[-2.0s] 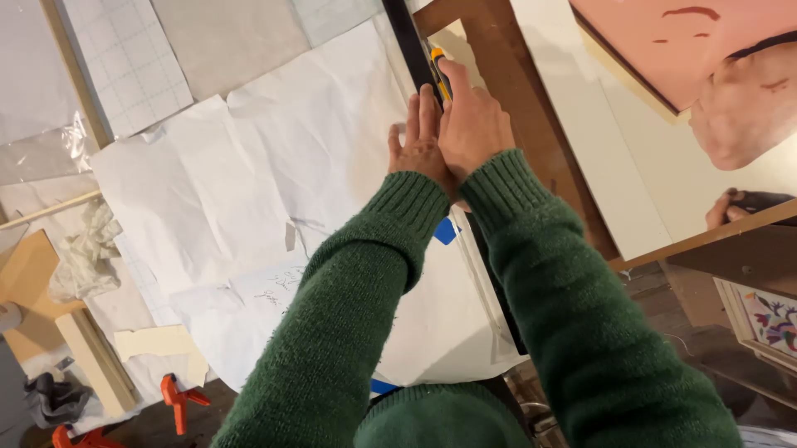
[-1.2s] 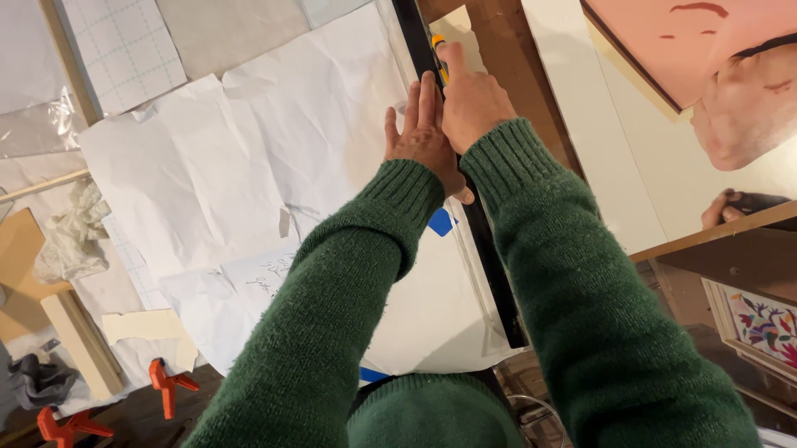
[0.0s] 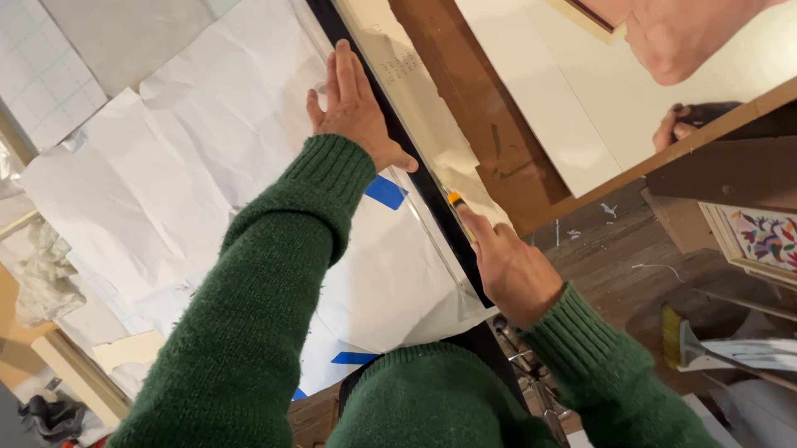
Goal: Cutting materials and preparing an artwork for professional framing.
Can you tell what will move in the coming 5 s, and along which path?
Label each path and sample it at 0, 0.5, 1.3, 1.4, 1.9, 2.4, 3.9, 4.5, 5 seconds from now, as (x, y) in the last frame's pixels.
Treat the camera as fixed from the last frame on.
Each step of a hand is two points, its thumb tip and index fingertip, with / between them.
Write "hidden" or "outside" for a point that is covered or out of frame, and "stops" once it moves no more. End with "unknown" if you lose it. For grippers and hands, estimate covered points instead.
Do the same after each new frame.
yellow and black utility knife: (466, 221) (502, 285) (506, 297) (507, 298) (506, 301) (525, 353) (351, 35) (346, 26) (469, 236)
long black straightedge ruler: (397, 139) (403, 140) (402, 140) (402, 141) (402, 142) (398, 145) (372, 117) (380, 123) (391, 136)
left hand: (411, 170)/(349, 52) (411, 169)/(350, 49) (410, 167)/(350, 42) (409, 166)/(349, 42) (408, 168)/(349, 41) (408, 165)/(347, 43) (403, 173)/(360, 56) (403, 174)/(353, 84) (407, 167)/(342, 53)
right hand: (474, 249)/(469, 205) (514, 315)/(501, 263) (521, 331)/(505, 281) (524, 332)/(507, 283) (527, 338)/(508, 285) (550, 381)/(526, 327) (359, 57)/(353, 17) (361, 60)/(350, 15) (481, 256)/(472, 221)

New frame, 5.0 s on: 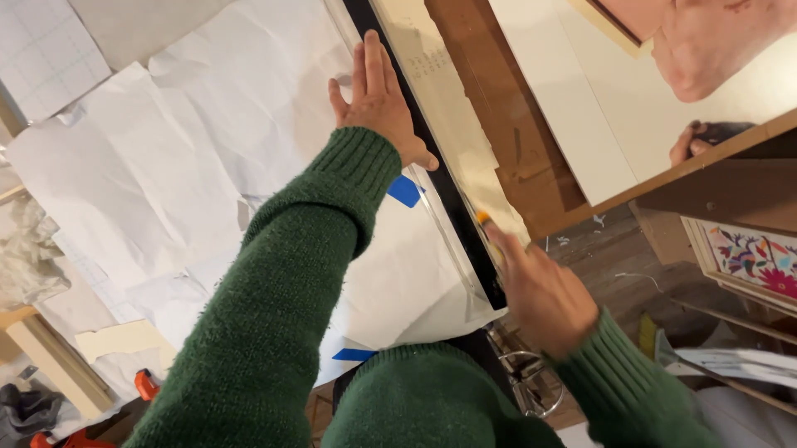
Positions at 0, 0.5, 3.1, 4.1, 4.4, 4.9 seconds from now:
yellow and black utility knife: (494, 241) (588, 337) outside outside (3, 445) (12, 357)
long black straightedge ruler: (420, 134) (423, 137) hidden (358, 86) stops
right hand: (507, 263)/(498, 226) (563, 358)/(584, 340) outside (306, 402)/(291, 362) (325, 369)/(325, 339) (468, 286)/(493, 262)

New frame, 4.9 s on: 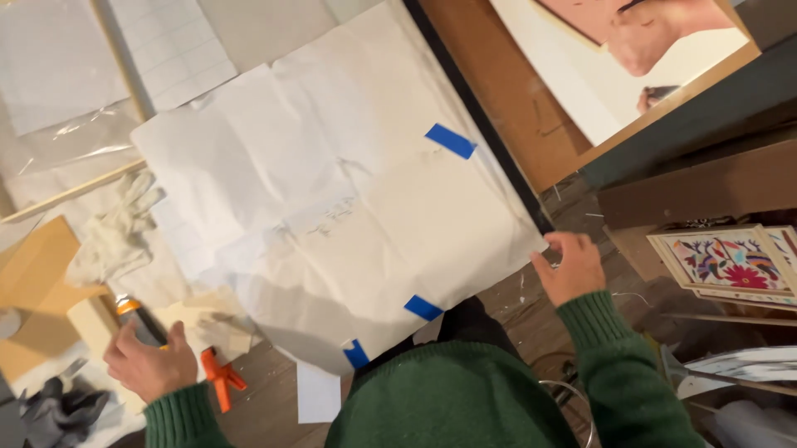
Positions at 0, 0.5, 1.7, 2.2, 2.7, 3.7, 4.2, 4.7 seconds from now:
yellow and black utility knife: (141, 324) (129, 339) stops
long black straightedge ruler: (471, 100) (471, 94) (529, 71) (597, 77) stops
large white paper sheet with blue tape: (342, 189) (342, 189) (342, 189) (331, 207) (274, 206) (146, 246) (141, 274) (129, 272)
photo print of a curved wire: hidden hidden hidden (500, 198) (500, 198) (430, 135) (467, 91) (415, 157)
left hand: (179, 329)/(136, 331) (301, 351)/(259, 347) (354, 355)/(315, 342) (435, 342)/(392, 298) (318, 341)/(310, 329) (174, 388)/(164, 386) (166, 404)/(150, 394) (180, 362)/(177, 350)
right hand: (531, 261)/(546, 242) (533, 236)/(547, 220) (567, 211)/(591, 198) (498, 258)/(496, 254) (454, 271)/(449, 270) (548, 179)/(549, 173) (621, 23)/(612, 14) (468, 43)/(471, 28)

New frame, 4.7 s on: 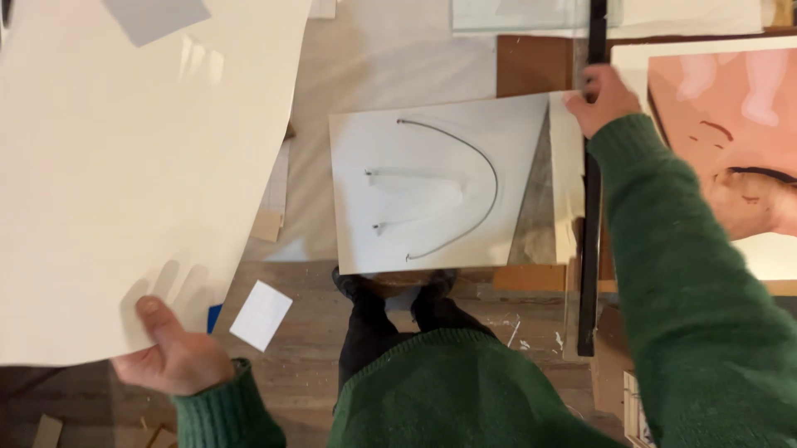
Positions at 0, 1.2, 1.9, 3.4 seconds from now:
large white paper sheet with blue tape: (137, 174) (409, 166) (348, 180) (334, 134)
photo print of a curved wire: (458, 180) hidden (552, 167) (552, 167)
left hand: (138, 298)/(142, 282) (288, 299)/(277, 288) (231, 302)/(225, 293) (236, 263)/(223, 256)
right hand: (568, 97)/(579, 82) (543, 244)/(542, 226) (507, 288)/(510, 287) (512, 337)/(504, 340)

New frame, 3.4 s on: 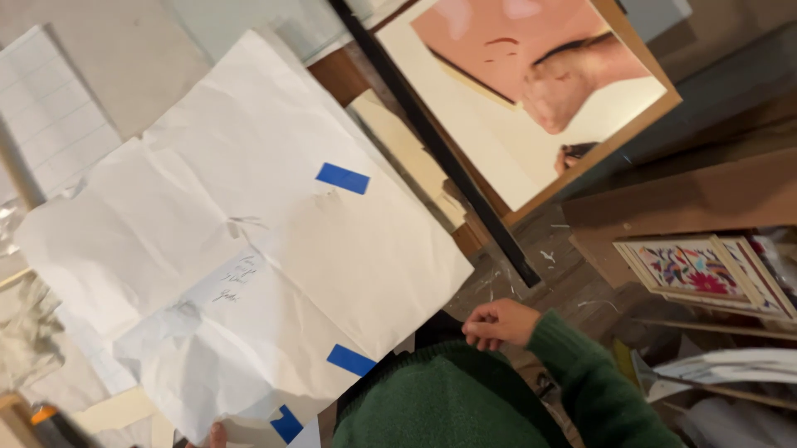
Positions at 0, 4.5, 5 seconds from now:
right hand: (474, 316)/(472, 323) outside outside

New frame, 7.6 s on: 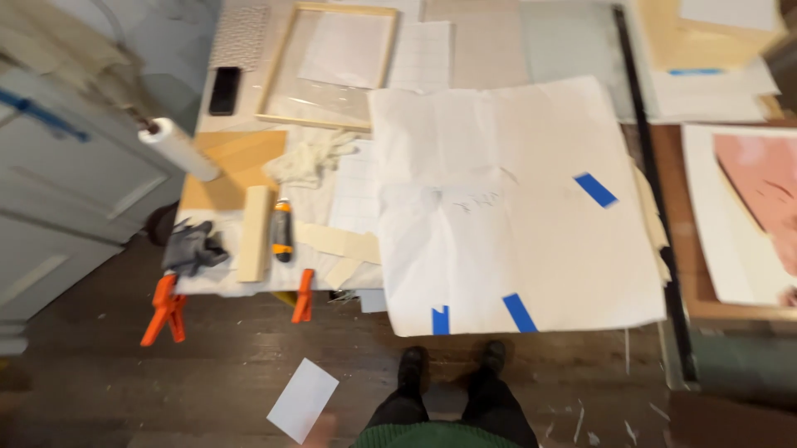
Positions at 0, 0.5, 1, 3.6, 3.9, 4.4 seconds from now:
long black straightedge ruler: (653, 187) (653, 187) (647, 236) (707, 247) (709, 234) (689, 233)
large white paper sheet with blue tape: (511, 205) (511, 205) (511, 205) (432, 88) (538, 163) (494, 234)

